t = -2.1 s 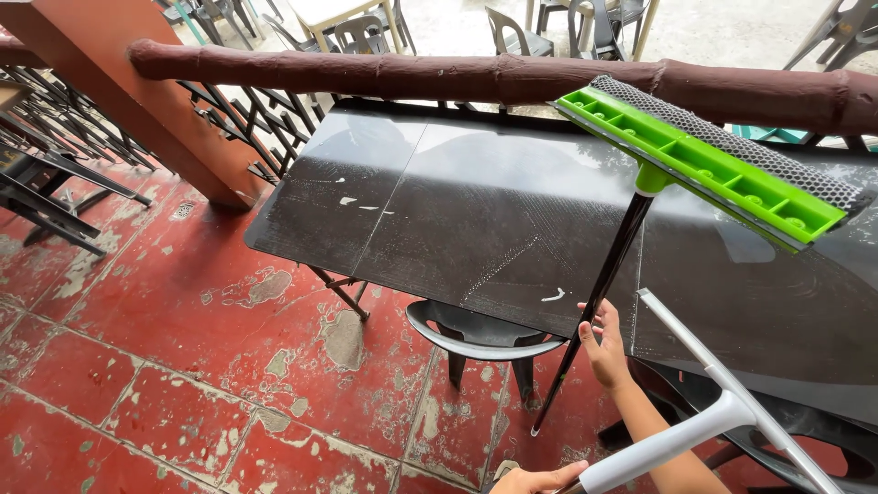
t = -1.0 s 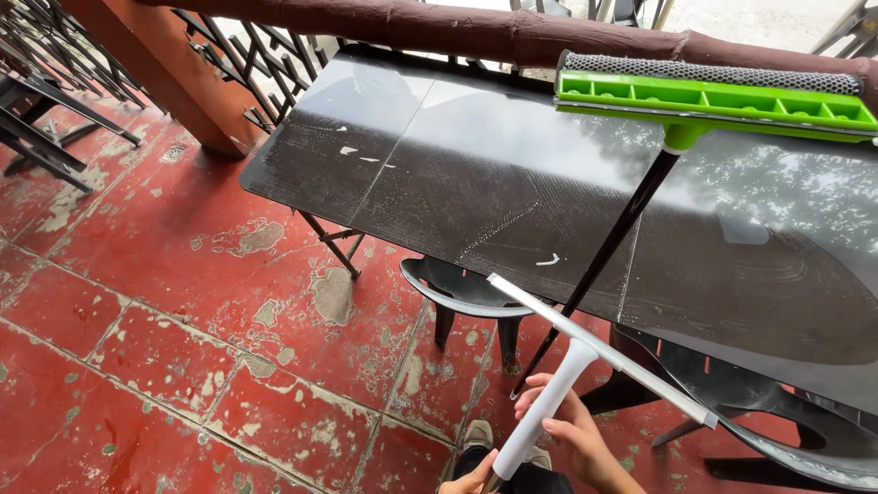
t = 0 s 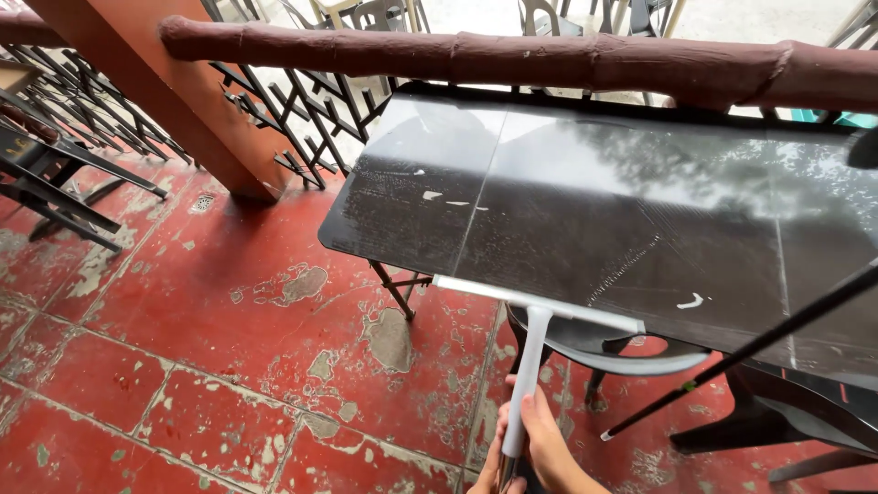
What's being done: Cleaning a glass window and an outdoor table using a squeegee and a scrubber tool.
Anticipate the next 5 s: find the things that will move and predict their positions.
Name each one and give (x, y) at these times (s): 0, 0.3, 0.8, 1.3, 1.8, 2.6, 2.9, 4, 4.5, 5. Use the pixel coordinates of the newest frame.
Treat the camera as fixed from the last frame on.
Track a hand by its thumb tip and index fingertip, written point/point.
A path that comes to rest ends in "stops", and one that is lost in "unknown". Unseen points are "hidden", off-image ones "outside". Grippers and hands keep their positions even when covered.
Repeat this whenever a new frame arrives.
white squeegee with metal pole: (531, 354) (490, 223) (401, 161) (409, 151) (406, 197) (386, 278) (385, 264) (403, 184) (374, 244) (344, 314)
left hand: (513, 467)/(492, 423) (494, 343)/(472, 304) (415, 224)/(422, 224) (407, 158)/(425, 170) (409, 211)/(420, 225) (390, 288)/(401, 311) (388, 275)/(402, 292) (411, 202)/(415, 218) (379, 260)/(387, 278) (364, 322)/(375, 333)
right hand: (526, 392)/(507, 376) (485, 242)/(491, 230) (401, 166)/(405, 153) (402, 154)/(412, 149) (390, 196)/(403, 189) (370, 289)/(383, 277) (365, 275)/(381, 261) (380, 176)/(397, 173) (349, 249)/(369, 239) (328, 288)/(345, 274)

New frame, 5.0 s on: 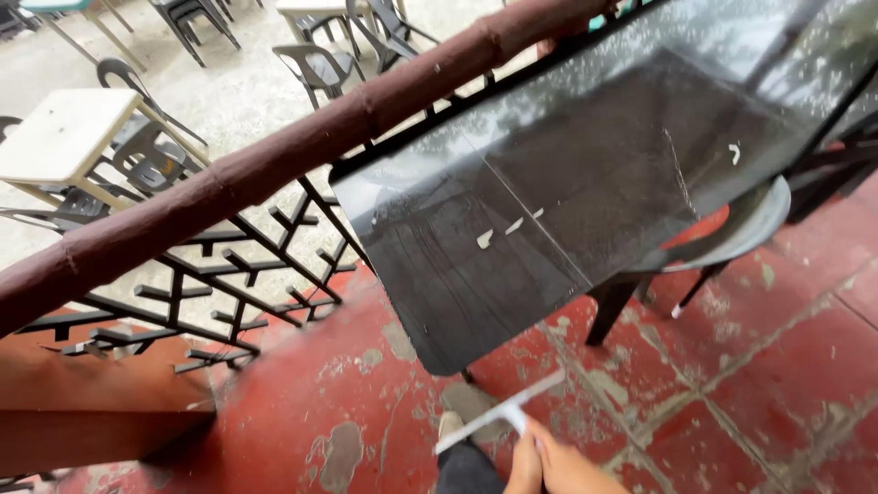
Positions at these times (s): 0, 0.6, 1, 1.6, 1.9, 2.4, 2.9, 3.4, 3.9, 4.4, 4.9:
white squeegee with metal pole: (523, 424) (395, 373) (363, 233) (420, 152) (419, 180) (406, 176) (394, 168) (420, 202) (461, 237) (498, 168) (439, 208)
left hand: (520, 414)/(537, 413) (398, 376)/(414, 380) (368, 250)/(383, 254) (397, 194)/(416, 201) (393, 221)/(406, 231) (391, 194)/(397, 206) (377, 182)/(377, 196) (375, 182)/(380, 194) (369, 194)/(374, 204) (366, 196)/(372, 206) (374, 201)/(373, 212)
right hand: (523, 413)/(512, 385) (394, 392)/(393, 368) (363, 263)/(371, 237) (416, 159)/(427, 148) (416, 189)/(427, 176) (403, 190)/(416, 175) (393, 181)/(404, 166) (418, 220)/(428, 203) (455, 253)/(475, 234) (485, 172)/(509, 173) (423, 213)/(450, 216)

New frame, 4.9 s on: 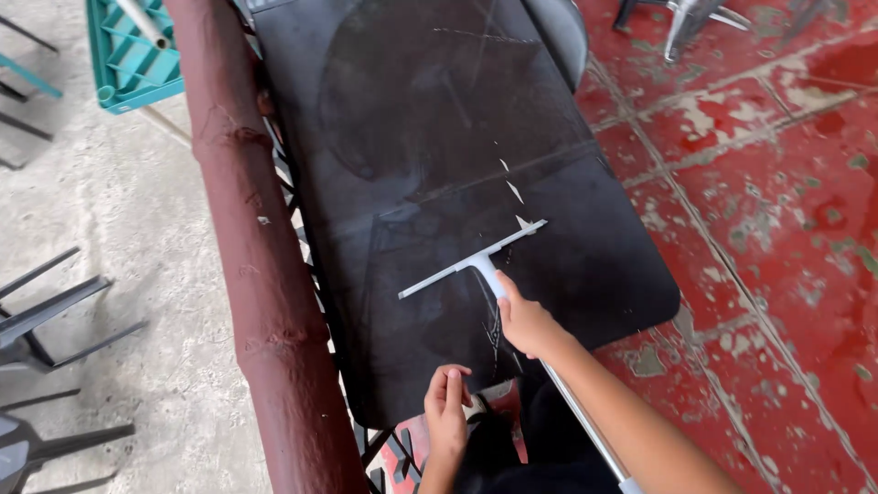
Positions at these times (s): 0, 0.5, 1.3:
white squeegee with metal pole: (494, 281) (529, 391) (510, 304)
left hand: (455, 370)/(469, 374) (476, 405)/(489, 413) (444, 353)/(458, 354)
right hand: (502, 301)/(503, 271) (541, 424)/(541, 384) (528, 335)/(523, 300)

